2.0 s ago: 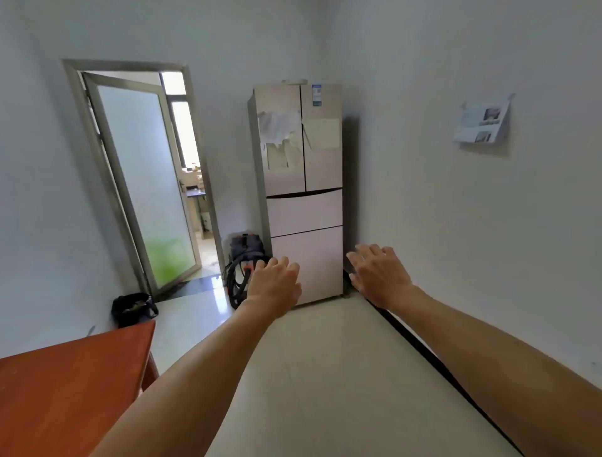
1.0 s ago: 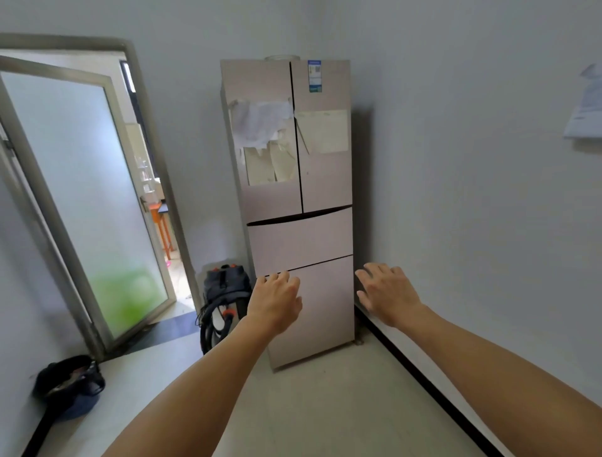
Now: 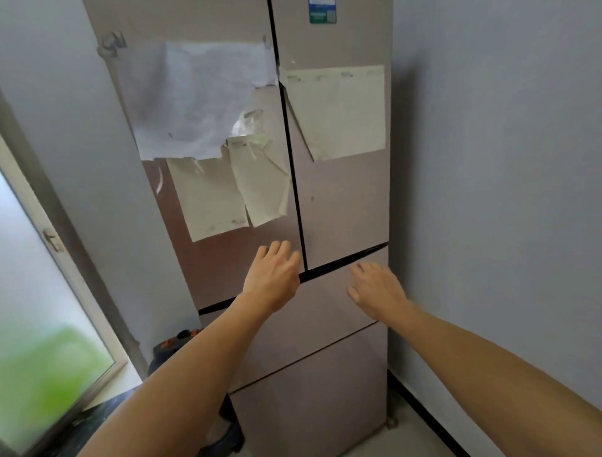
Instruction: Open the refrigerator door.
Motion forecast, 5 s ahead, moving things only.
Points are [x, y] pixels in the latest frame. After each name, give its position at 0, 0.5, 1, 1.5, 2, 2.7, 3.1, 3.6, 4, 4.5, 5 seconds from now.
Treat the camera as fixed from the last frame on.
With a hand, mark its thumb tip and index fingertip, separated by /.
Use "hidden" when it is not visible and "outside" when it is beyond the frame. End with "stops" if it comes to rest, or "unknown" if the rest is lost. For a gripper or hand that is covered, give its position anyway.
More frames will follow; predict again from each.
upper right refrigerator door: [337, 122] [340, 146] [342, 144] [383, 134] [413, 105] [398, 106] [403, 136] stops
upper left refrigerator door: [207, 141] [207, 141] [207, 141] [207, 141] [207, 141] [207, 141] [207, 141] [218, 148] [223, 152] [253, 149] [178, 152]
left hand: [289, 275]/[286, 268] [302, 221]/[309, 206] [306, 224]/[317, 206] [331, 201]/[326, 178] [405, 152]/[392, 154] [469, 143]/[463, 128] [345, 221]/[339, 222] [252, 277]/[265, 288] [251, 274]/[267, 279] [258, 290]/[266, 300] [185, 303]/[148, 315]
right hand: [348, 283]/[351, 268] [346, 240]/[357, 252] [350, 241]/[360, 252] [407, 246]/[411, 249] [423, 245]/[411, 227] [462, 221]/[465, 219] [399, 227]/[393, 220] [287, 213]/[288, 187] [284, 215]/[287, 189] [290, 246]/[286, 214] [293, 260]/[284, 252]

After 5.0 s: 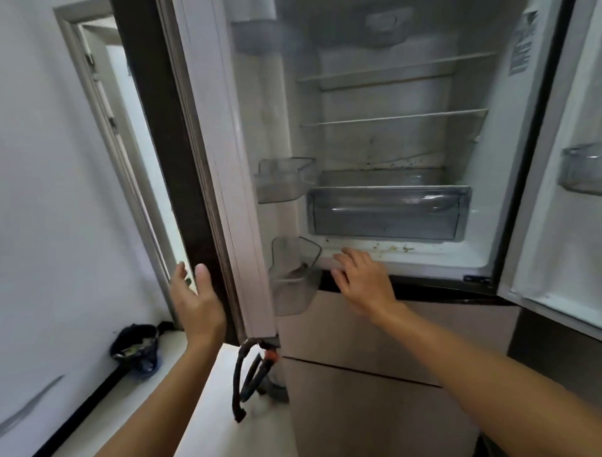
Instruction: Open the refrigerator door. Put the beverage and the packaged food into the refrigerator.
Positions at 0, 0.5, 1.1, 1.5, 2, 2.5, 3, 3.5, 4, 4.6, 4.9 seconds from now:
upper left refrigerator door: [221, 141] [188, 143] [167, 152] [105, 198] stops
left hand: [196, 266]/[185, 263] [172, 241]/[151, 215] [160, 245]/[149, 222] [34, 409]/[33, 414] unknown
right hand: [333, 269]/[337, 257] [240, 280]/[254, 279] [230, 283]/[245, 276] [169, 380]/[178, 368] outside unknown

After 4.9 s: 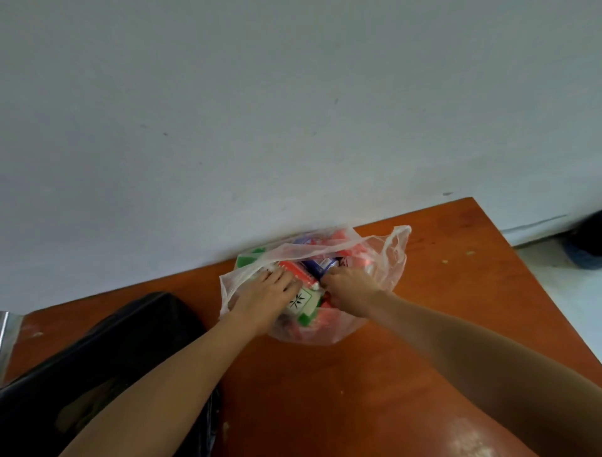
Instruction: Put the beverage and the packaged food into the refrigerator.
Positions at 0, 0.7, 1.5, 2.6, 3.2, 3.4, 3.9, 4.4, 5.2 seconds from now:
green and white food package: [296, 299] [296, 299] [299, 331] [404, 378] hidden hidden hidden hidden hidden
red cola can: [323, 316] [323, 316] [339, 321] [593, 406] hidden hidden hidden hidden hidden
left hand: [276, 303]/[301, 274] [275, 291]/[278, 259] [289, 330]/[322, 282] [420, 412]/[413, 380] unknown
right hand: [330, 289]/[322, 283] [353, 291]/[359, 253] [344, 344]/[348, 298] outside unknown

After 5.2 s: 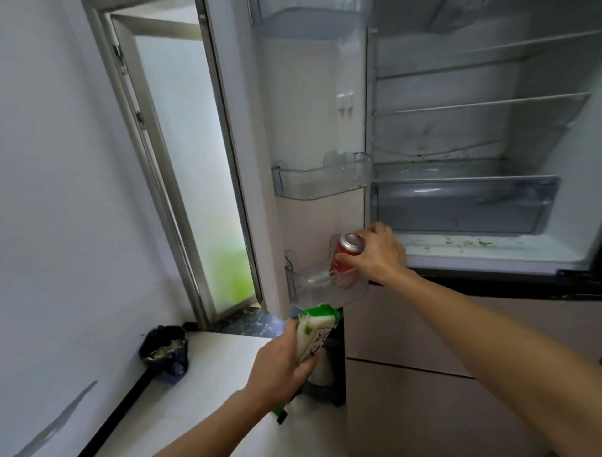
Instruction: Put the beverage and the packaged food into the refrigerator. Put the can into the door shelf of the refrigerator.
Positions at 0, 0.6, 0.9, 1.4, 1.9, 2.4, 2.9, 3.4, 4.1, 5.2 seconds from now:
green and white food package: [309, 344] [422, 290] [431, 206] [398, 165] [383, 166] [386, 169] [397, 161] [397, 161] hidden hidden
left hand: [322, 350]/[306, 318] [444, 277]/[428, 265] [447, 187]/[427, 181] [411, 142]/[402, 146] [390, 154]/[384, 153] [396, 158]/[387, 155] [407, 156]/[397, 157] [437, 240]/[425, 243] unknown
right hand: [336, 255]/[356, 235] [467, 214]/[473, 221] [489, 188]/[494, 185] [451, 162]/[454, 159] [442, 168]/[443, 168] [442, 169]/[445, 171] [457, 171]/[455, 166] [478, 243]/[468, 232] outside unknown

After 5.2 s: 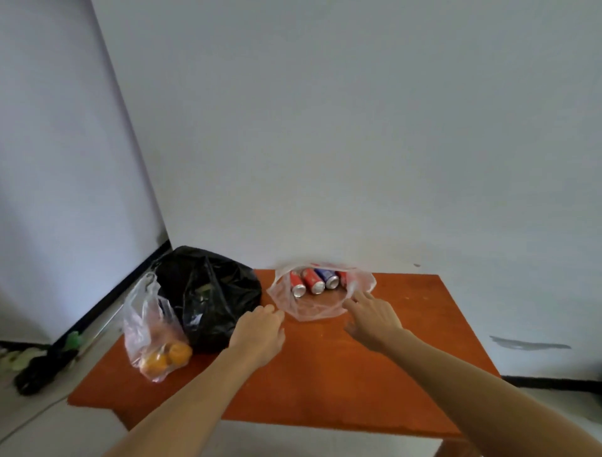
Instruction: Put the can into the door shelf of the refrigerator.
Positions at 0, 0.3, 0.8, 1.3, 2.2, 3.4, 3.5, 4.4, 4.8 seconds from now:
translucent plastic bag with red print: [320, 290] [320, 290] [317, 282] [321, 286] [314, 284] [298, 256] [298, 256] hidden hidden
red cola can: [296, 284] [296, 284] [296, 284] [296, 284] [295, 288] [319, 254] [332, 260] hidden hidden
red cola can: [313, 281] [313, 281] [313, 281] [312, 276] [319, 271] [360, 262] [374, 271] hidden hidden
left hand: [284, 321]/[281, 317] [284, 278]/[287, 271] [300, 266]/[303, 266] [299, 276]/[299, 268] [293, 275]/[288, 276] [323, 263]/[325, 247] [331, 271]/[337, 252] unknown
right hand: [346, 316]/[344, 303] [331, 286]/[331, 277] [326, 269]/[325, 269] [312, 280]/[314, 264] [311, 270]/[320, 260] [346, 262]/[367, 249] [357, 271]/[381, 256] unknown

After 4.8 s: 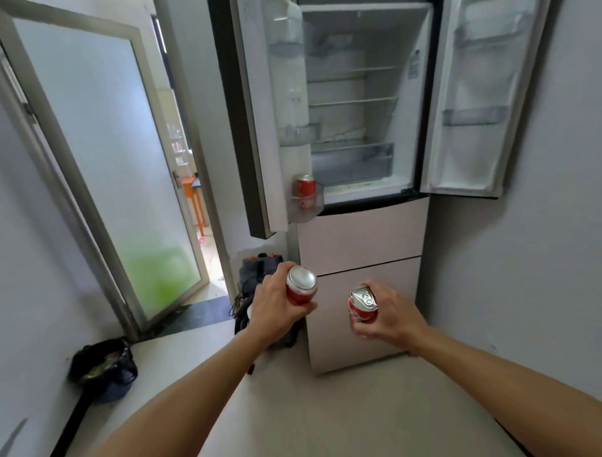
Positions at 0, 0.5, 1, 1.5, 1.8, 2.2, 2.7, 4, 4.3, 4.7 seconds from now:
red cola can: [300, 285] [311, 173] [304, 192] [304, 187] [303, 189] [301, 189] [301, 191] hidden hidden hidden
red cola can: [363, 310] [364, 227] [359, 197] [332, 90] [298, 114] [300, 120] [302, 125] hidden hidden hidden
left hand: [320, 306]/[299, 269] [321, 183]/[310, 161] [313, 189]/[302, 177] [315, 187]/[303, 177] [314, 191]/[301, 180] [310, 192]/[298, 179] [303, 203]/[294, 185] unknown
right hand: [352, 325]/[359, 289] [355, 241]/[362, 216] [352, 207]/[356, 191] [328, 82]/[336, 77] [287, 108]/[296, 106] [295, 108]/[311, 118] [306, 118]/[313, 117] outside unknown

